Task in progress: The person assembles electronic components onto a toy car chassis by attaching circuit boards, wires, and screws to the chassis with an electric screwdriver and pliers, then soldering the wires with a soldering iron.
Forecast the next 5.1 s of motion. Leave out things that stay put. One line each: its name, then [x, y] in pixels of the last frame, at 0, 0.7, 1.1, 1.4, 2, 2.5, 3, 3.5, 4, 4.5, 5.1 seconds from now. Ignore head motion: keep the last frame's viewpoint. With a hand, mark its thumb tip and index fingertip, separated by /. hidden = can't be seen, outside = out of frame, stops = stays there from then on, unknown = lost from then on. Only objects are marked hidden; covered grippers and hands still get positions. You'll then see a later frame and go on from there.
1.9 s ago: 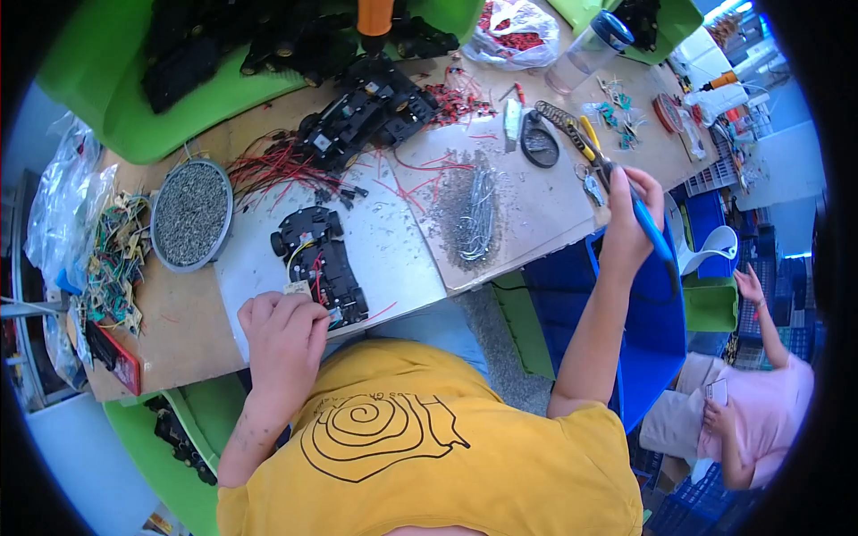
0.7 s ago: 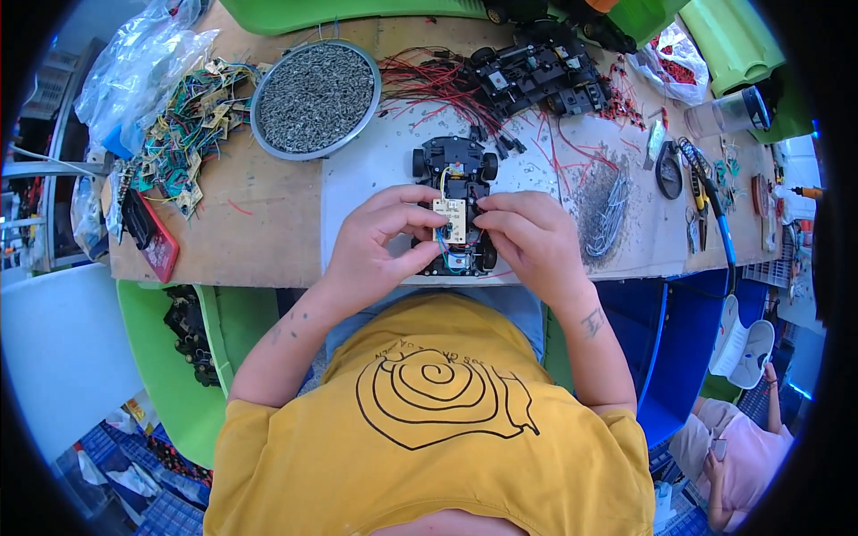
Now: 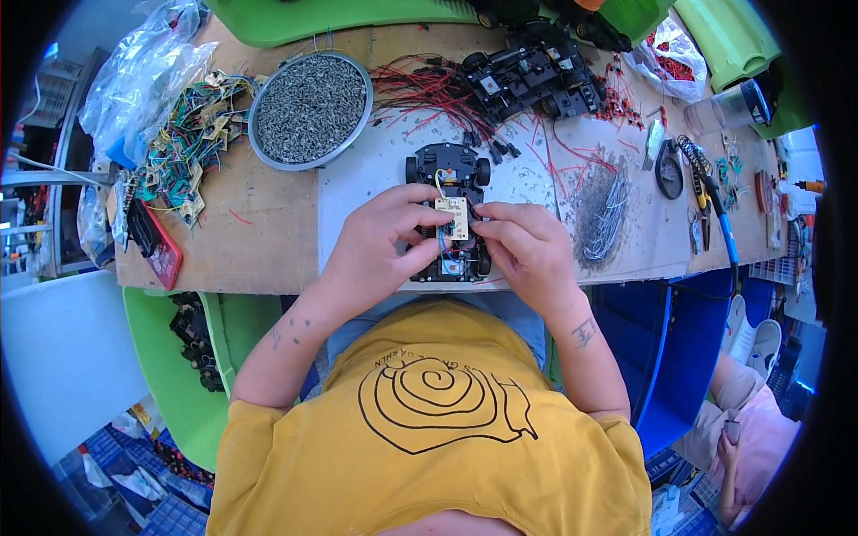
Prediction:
beige circuit board with wires: [452, 218] [451, 222] [457, 219] [433, 220] [431, 211] [433, 210] [430, 209] [442, 218] [443, 217] [434, 221] [460, 215]
left hand: [434, 244]/[445, 220] [431, 249]/[445, 223] [348, 177]/[352, 158] [284, 134]/[281, 128] [278, 117]/[277, 105] [282, 113]/[277, 103] [398, 192]/[395, 189] [425, 212]/[425, 206] [437, 218]/[434, 210] [424, 217]/[426, 208] [466, 231]/[460, 219]
right hand: [488, 239]/[482, 229] [478, 245]/[476, 214] [469, 249]/[475, 203] [437, 247]/[442, 210] [434, 237]/[441, 198] [431, 240]/[440, 199] [434, 237]/[440, 197] [464, 220]/[470, 170] [451, 234]/[449, 207] [635, 177]/[618, 125] outside

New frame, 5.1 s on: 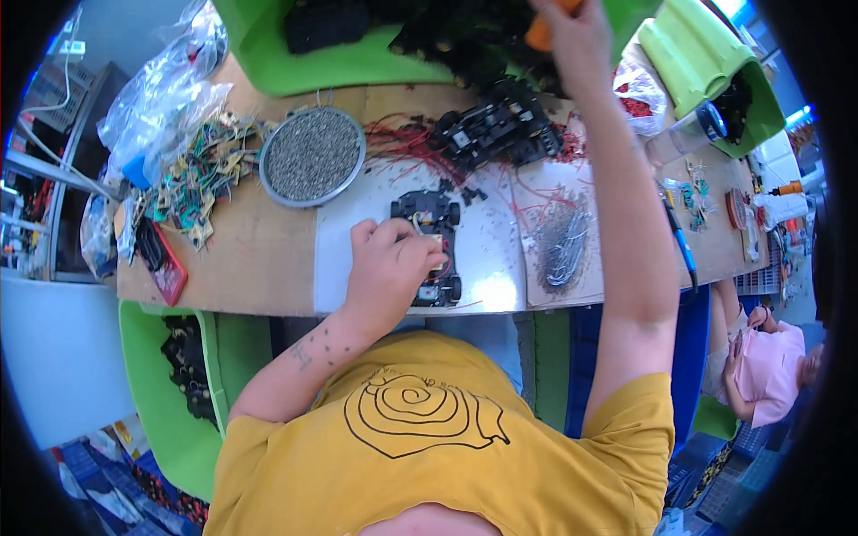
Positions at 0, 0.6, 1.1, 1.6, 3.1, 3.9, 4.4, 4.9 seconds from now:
black toy car chassis: [430, 247] [426, 247] [423, 250] [424, 248] [420, 244] [422, 244] [349, 251] hidden
beige circuit board with wires: [434, 249] [436, 249] [434, 247] [433, 245] hidden [434, 253] [361, 256] hidden
orange electric screwdriver: [552, 19] [579, 167] [586, 199] [581, 205] [538, 171] [522, 153] [591, 129] [580, 47]
left hand: [440, 263]/[434, 253] [443, 265]/[437, 252] [447, 263]/[436, 256] [440, 263]/[435, 254] [433, 259]/[413, 247] [444, 282]/[413, 237] [375, 280]/[341, 247] [150, 331]/[110, 327]
right hand: outside [576, 163]/[507, 138] [604, 193]/[523, 158] [549, 208]/[499, 177] [541, 161]/[477, 130] [477, 152]/[458, 137] [553, 113]/[544, 87] [505, 170]/[521, 149]

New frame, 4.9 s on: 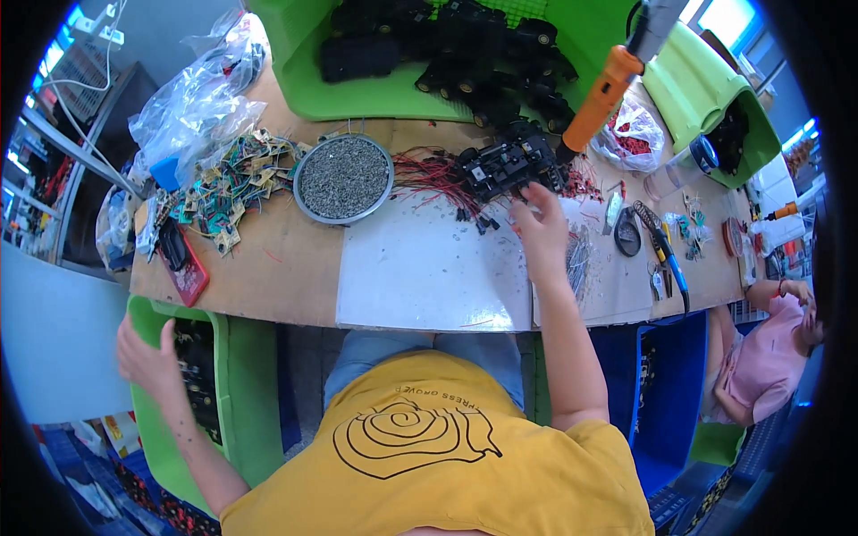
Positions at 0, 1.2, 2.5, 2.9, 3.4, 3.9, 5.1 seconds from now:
black toy car chassis: [507, 166] [412, 263] [417, 260] [426, 259] [428, 253] [431, 248] [445, 283]
red wire with black connector: hidden hidden [459, 245] [431, 268] [424, 267] hidden [420, 247]
left hand: [163, 324]/[124, 313] [415, 255]/[398, 224] [402, 269]/[399, 241] [414, 273]/[410, 246] [418, 274]/[414, 243] [415, 284]/[413, 246] [432, 268]/[425, 271]
right hand: [517, 204]/[532, 186] [503, 226]/[506, 213] [483, 262]/[483, 250] [452, 286]/[455, 278] [439, 283]/[446, 285] [425, 271]/[434, 261] [441, 263]/[437, 254]

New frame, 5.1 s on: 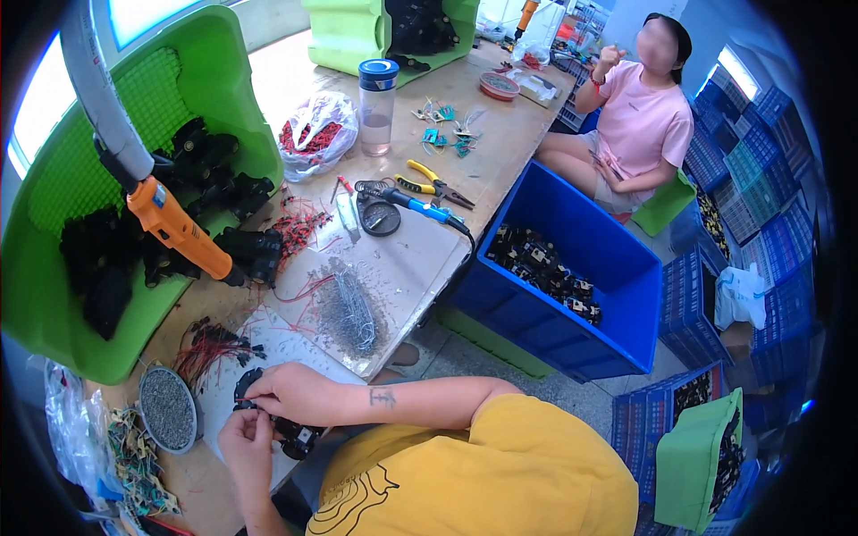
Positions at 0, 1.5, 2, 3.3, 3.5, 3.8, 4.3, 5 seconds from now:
orange electric screwdriver: [178, 230] [178, 230] [178, 230] [178, 230] [178, 230] [178, 230] [178, 230] [207, 238]
red wire with black connector: [247, 405] hidden [258, 395] [253, 397] [257, 401] [237, 385] stops
left hand: [264, 412]/[265, 417] [254, 415]/[254, 410] [261, 394]/[266, 393] [273, 414]/[266, 410] [283, 429]/[261, 419] [317, 450]/[286, 432] [298, 446]/[276, 431] [173, 414]/[170, 412]
right hand: [258, 409]/[252, 404] [251, 414]/[249, 405] [284, 318]/[283, 311] [282, 407]/[268, 393] [293, 405]/[281, 398] [306, 412]/[292, 410] [292, 418]/[263, 391] [203, 243]/[203, 206]

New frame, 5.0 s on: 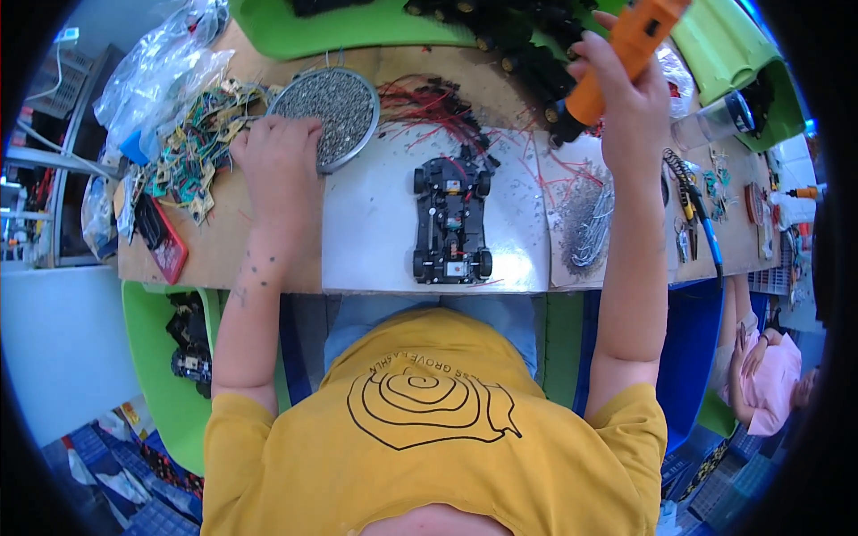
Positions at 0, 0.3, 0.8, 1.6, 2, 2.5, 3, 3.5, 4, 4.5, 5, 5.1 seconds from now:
orange electric screwdriver: [623, 56] [635, 124] [566, 147] [571, 176] [591, 161] [589, 171] [577, 169] [608, 196] [617, 228] [585, 203] [643, 113] [642, 87]
left hand: [317, 131]/[316, 125] [346, 144]/[344, 136] [433, 233]/[428, 226] [446, 239]/[437, 230] [446, 241]/[440, 234] [452, 281]/[445, 269] [454, 282]/[446, 270] [455, 278]/[439, 264] [457, 289]/[457, 254] [456, 283]/[456, 244] [466, 277]/[454, 251] [474, 223]/[455, 207]
right hand: [596, 47]/[602, 23] [624, 106]/[590, 64] [568, 152]/[503, 100] [562, 187]/[498, 126] [566, 180]/[514, 125] [526, 170]/[517, 137] [504, 175]/[497, 150] [558, 224]/[510, 161] [591, 242]/[549, 180] [493, 227]/[493, 184] [611, 125]/[626, 70] [609, 173]/[632, 131]

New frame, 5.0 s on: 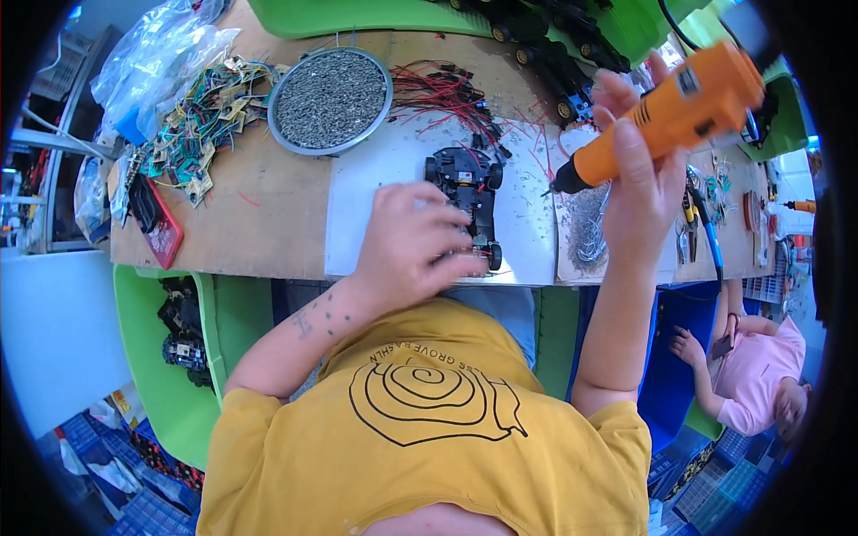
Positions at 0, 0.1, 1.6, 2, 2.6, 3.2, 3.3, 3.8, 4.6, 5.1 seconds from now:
blue soldering iron: [706, 225] [706, 225] hidden [638, 328] [564, 312] [570, 303] [570, 295] [596, 273] [551, 229] [560, 223]
orange electric screwdriver: [664, 118] [664, 93] stops
green circuit board with wires: hidden hidden hidden hidden hidden hidden hidden hidden [339, 135] [504, 214]
left hand: [476, 267]/[466, 239] [487, 212]/[468, 195] [457, 212]/[454, 197] [450, 235]/[446, 228] [450, 249]/[444, 243] [451, 247]/[445, 241] [450, 246]/[444, 240] [378, 193]/[375, 178] [306, 154]/[302, 149] [443, 249]/[446, 231]
right hand: [639, 126]/[651, 75] [626, 172]/[649, 133] unknown

